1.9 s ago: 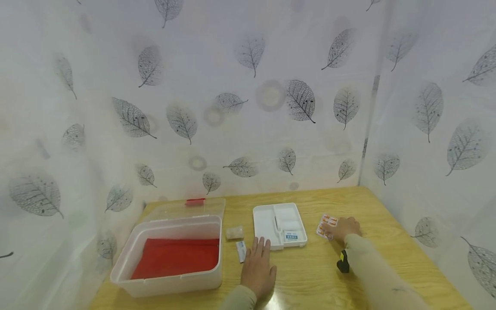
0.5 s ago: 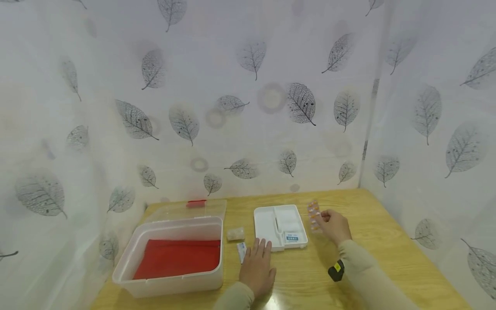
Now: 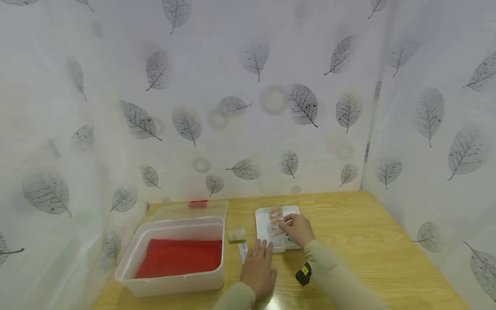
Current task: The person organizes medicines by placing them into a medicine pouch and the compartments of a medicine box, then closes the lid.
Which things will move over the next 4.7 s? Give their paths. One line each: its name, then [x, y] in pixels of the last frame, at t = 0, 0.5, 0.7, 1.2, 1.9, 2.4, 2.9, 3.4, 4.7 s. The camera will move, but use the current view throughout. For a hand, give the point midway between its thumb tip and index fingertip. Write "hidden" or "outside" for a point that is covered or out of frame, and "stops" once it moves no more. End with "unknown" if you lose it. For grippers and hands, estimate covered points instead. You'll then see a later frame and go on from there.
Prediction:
blister pack of orange capsules: [277, 221] [268, 225] [267, 230] [265, 234] hidden hidden hidden [267, 234] [267, 234]
beige bandage roll: [237, 234] [237, 234] [237, 234] [237, 234] [237, 234] [237, 234] [236, 235] [249, 220] [291, 215]
right hand: [282, 223] [273, 230] [271, 232] [272, 236] [256, 231] [239, 231] [235, 237] [250, 220] [293, 215]

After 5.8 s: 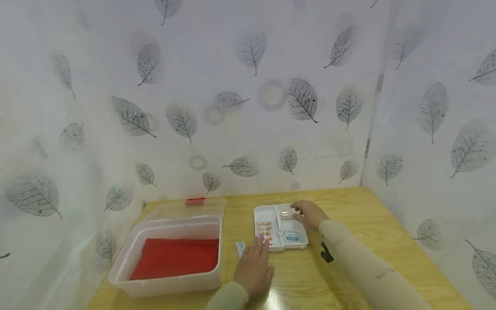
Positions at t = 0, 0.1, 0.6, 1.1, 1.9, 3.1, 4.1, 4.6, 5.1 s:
small white and blue sachet: [240, 250] [240, 250] [241, 248] [242, 250] hidden [295, 221] [294, 228] [294, 235] [294, 235]
left hand: [269, 254] [265, 253] [246, 261] [244, 261] [265, 251] [264, 254] [265, 256] stops
right hand: [291, 213] [290, 216] [288, 242] [282, 257] [263, 253] [302, 218] [302, 224] [305, 223] [302, 236]

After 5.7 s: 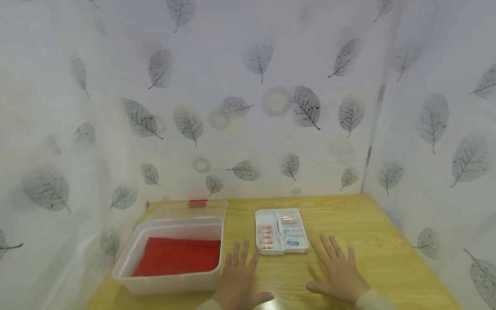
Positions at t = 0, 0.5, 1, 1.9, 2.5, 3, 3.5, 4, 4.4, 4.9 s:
white compartment tray: [281, 231] [281, 231] [281, 231] [283, 234] [288, 235] [293, 232] [297, 223] [293, 220] [274, 230] [262, 239]
translucent medicine box with red-handled lid: [174, 253] [174, 253] [174, 253] [174, 253] [174, 253] [175, 255] [194, 254] [236, 256] [270, 259] [281, 252]
left hand: [266, 271] [268, 273] [266, 274] [266, 274] [196, 238] [131, 245] [152, 247] [192, 245] [223, 241] [232, 239]
right hand: [309, 264] [306, 267] [310, 268] [305, 251] [313, 252] [320, 252] [326, 245] [324, 243] [309, 248] [296, 252]

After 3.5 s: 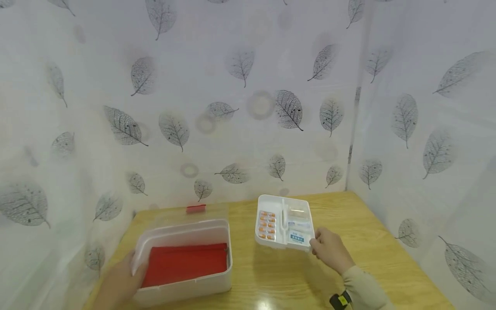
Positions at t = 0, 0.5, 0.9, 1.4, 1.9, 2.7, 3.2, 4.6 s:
white compartment tray: [284, 222] [280, 219] [261, 229] [249, 238] [250, 240] [248, 243] [249, 242] [252, 238]
translucent medicine box with red-handled lid: [183, 260] [225, 258] [259, 259] [269, 251] stops
left hand: [139, 256] [181, 250] [211, 244] [221, 241] [222, 249] stops
right hand: [313, 242] [311, 239] [296, 245] [283, 250] [284, 253] [283, 259] [282, 257] [293, 215]

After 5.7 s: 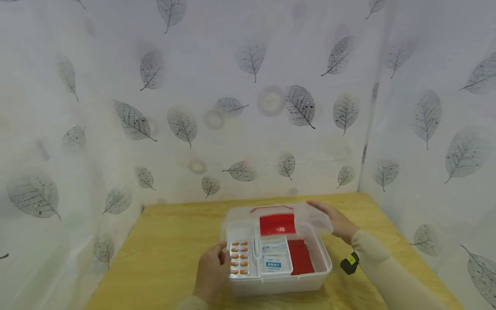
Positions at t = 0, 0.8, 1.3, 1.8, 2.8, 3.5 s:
translucent medicine box with red-handled lid: [277, 252] [276, 253] [277, 253] [274, 248] [268, 234] [268, 234]
left hand: [226, 251] [221, 253] [230, 249] [255, 258] [252, 240] [254, 241]

